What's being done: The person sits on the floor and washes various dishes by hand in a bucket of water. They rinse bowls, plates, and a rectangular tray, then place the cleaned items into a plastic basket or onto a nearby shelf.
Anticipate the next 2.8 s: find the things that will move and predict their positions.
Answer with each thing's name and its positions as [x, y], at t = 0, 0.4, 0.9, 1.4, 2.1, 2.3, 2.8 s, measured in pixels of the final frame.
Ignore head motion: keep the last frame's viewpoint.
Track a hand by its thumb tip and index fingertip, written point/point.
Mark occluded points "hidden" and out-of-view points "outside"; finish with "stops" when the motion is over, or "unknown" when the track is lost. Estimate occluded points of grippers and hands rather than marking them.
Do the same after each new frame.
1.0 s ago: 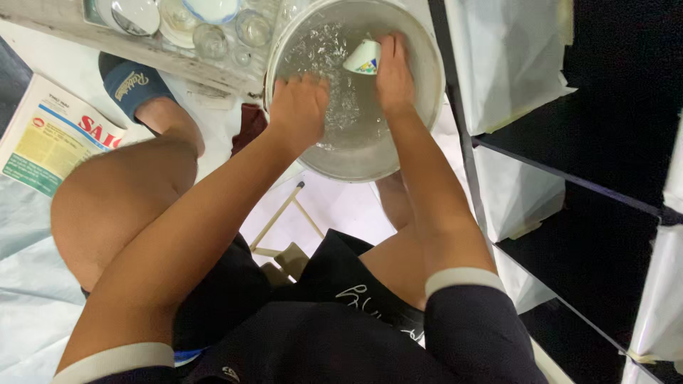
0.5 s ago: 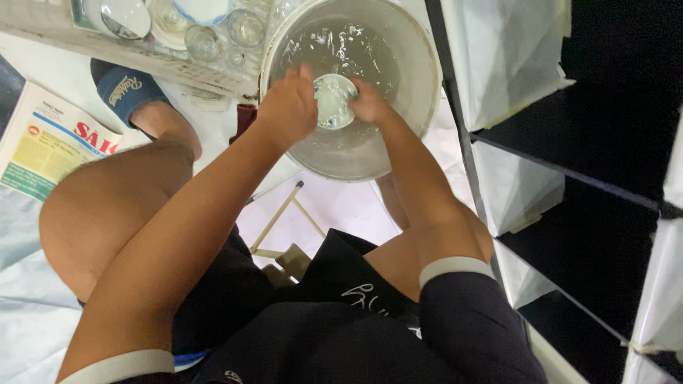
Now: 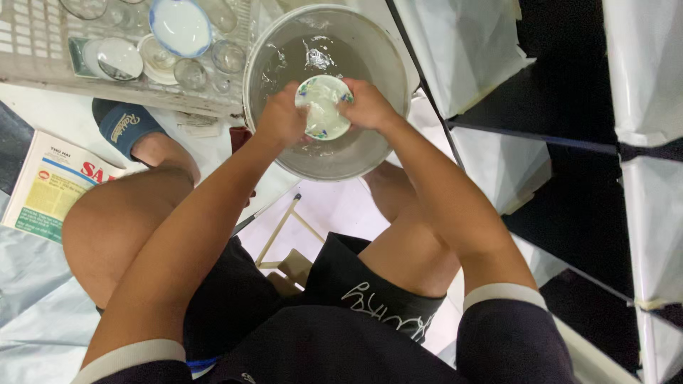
small white patterned bowl: [324, 107] [319, 99] [334, 102] [334, 77] [324, 82] [342, 93] [345, 114]
left hand: [310, 111]/[303, 95] [298, 103]/[303, 86] [322, 118]/[308, 92] [312, 130]/[304, 96] [320, 117]/[316, 114] [322, 95]/[304, 64] [335, 96]/[326, 90]
right hand: [335, 105]/[333, 93] [332, 97]/[332, 99] [330, 94]/[328, 90] [348, 64]/[343, 55] [337, 76]/[333, 73] [349, 90]/[342, 86] [351, 108]/[356, 110]

